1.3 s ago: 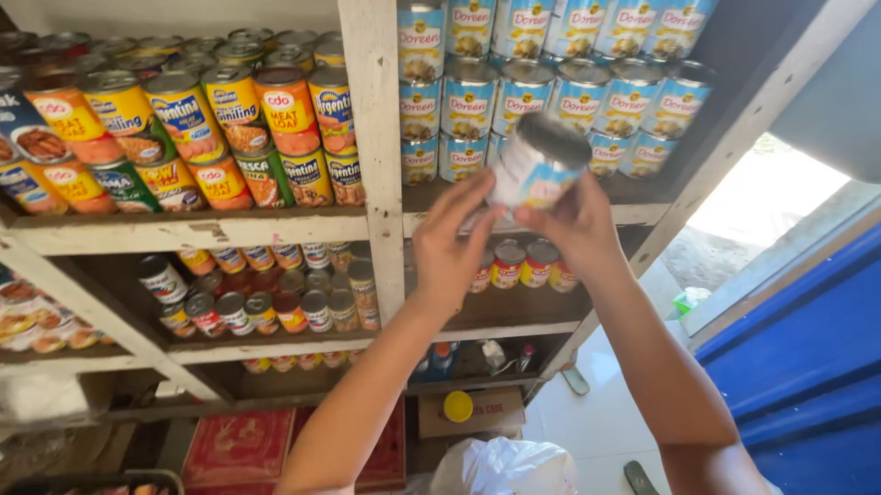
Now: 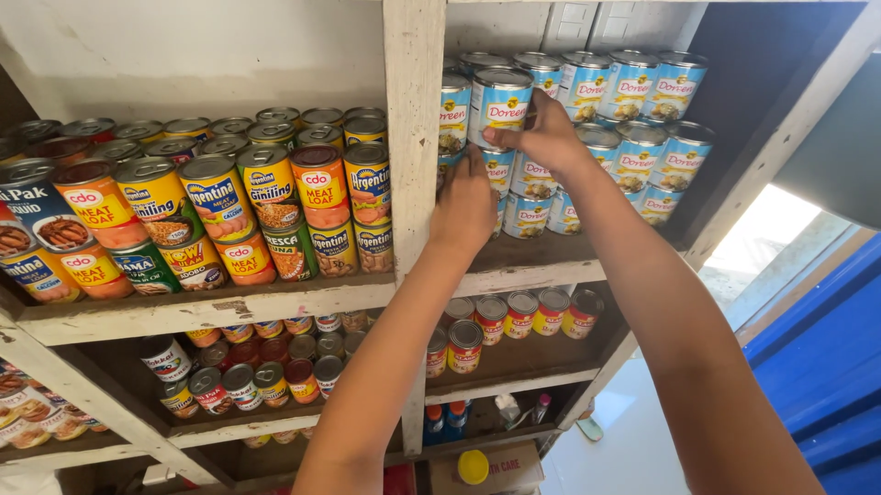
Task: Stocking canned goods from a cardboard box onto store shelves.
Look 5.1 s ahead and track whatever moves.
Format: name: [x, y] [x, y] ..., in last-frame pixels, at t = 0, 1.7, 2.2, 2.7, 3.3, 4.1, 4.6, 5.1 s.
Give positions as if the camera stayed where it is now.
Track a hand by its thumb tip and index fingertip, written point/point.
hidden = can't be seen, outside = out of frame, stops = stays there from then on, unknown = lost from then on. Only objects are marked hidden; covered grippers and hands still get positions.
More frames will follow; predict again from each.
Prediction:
left hand: [487, 191]/[471, 145] [501, 258]/[500, 202] outside/[350, 478] outside outside outside outside outside

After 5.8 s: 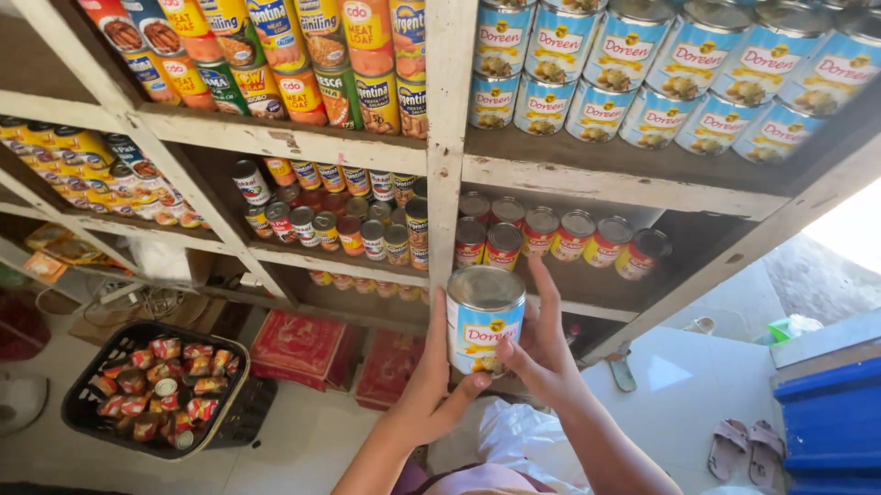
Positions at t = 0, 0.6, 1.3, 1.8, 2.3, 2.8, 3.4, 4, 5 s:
blue and white Doreen milk can: [485, 322] [504, 282] outside outside outside outside outside outside hidden
left hand: [486, 375]/[437, 294] [493, 350]/[455, 246] outside outside outside outside outside outside [312, 455]/[294, 441]
right hand: [505, 342]/[522, 266] [510, 332]/[526, 249] outside outside outside outside outside outside [489, 332]/[493, 309]

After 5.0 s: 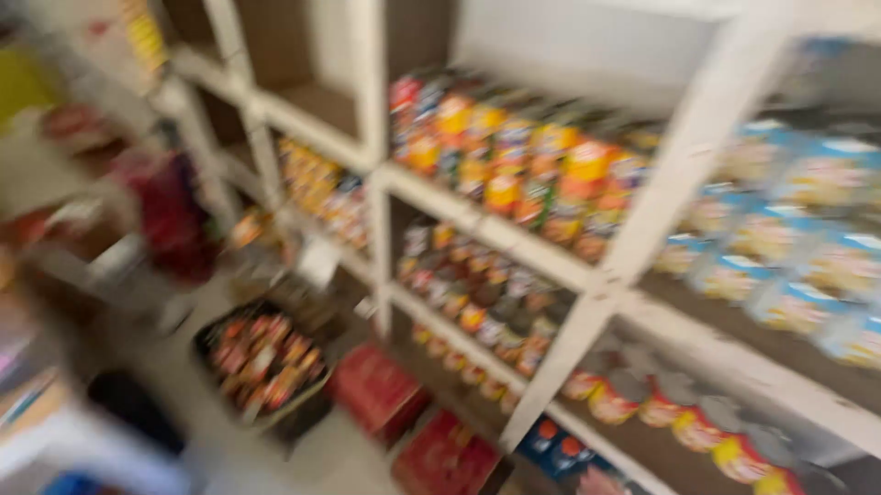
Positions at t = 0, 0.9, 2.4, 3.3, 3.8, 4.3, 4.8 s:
blue and white Doreen milk can: hidden outside outside outside outside [700, 440] outside
left hand: [364, 494]/[357, 470] outside outside outside [498, 467]/[503, 451] [647, 433]/[666, 391] [871, 226]/outside
right hand: [584, 474]/[597, 451] outside outside outside unknown

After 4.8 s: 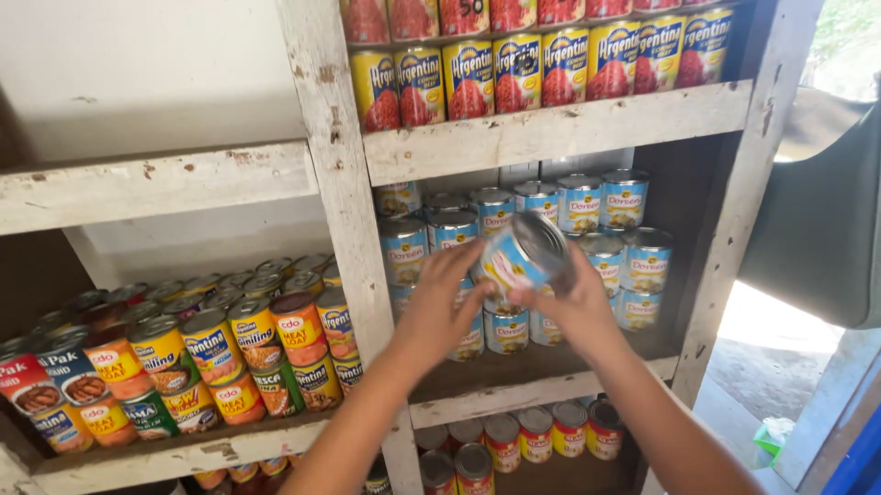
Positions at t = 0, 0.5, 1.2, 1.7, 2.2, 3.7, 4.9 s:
blue and white Doreen milk can: [520, 258] [458, 195] [444, 193] [449, 198] [443, 195] stops
left hand: [490, 288]/[481, 241] [440, 194]/[433, 177] [434, 204]/[414, 170] [436, 218]/[428, 197] [432, 234]/[431, 232] [434, 233]/[433, 227] [453, 267]/[457, 222]
right hand: [513, 296]/[536, 238] [457, 200]/[462, 170] [453, 182]/[444, 169] [443, 188]/[440, 166] [449, 181]/[448, 156] [437, 206]/[449, 159] [465, 276]/[484, 214]

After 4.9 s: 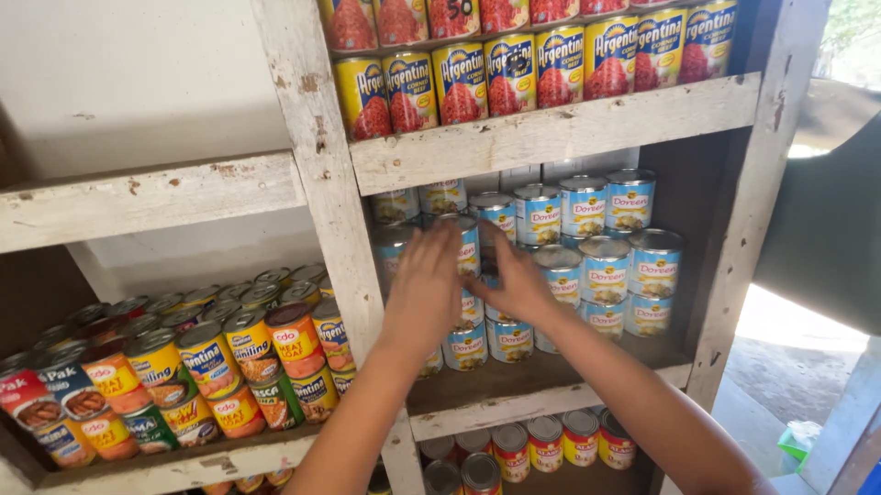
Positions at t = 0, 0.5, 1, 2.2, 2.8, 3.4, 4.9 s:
right hand: [465, 283]/[484, 220] [545, 418]/[576, 387] outside unknown

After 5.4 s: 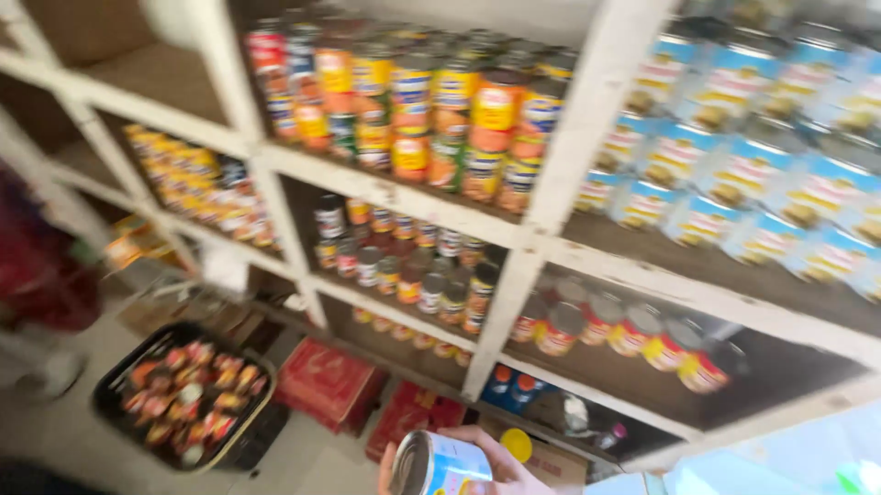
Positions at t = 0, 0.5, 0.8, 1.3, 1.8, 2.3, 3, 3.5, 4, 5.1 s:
blue and white Doreen milk can: [440, 467] [556, 431] [721, 355] [870, 151] outside [847, 16] [838, 13] [835, 11] outside hidden
right hand: [474, 484]/[439, 438] [582, 477]/[594, 433] [682, 398]/[734, 343] [817, 197]/[867, 160] [880, 41]/outside [833, 13]/outside [813, 28]/[860, 10] [802, 27]/[867, 1] [795, 120]/outside [452, 440]/[466, 409]

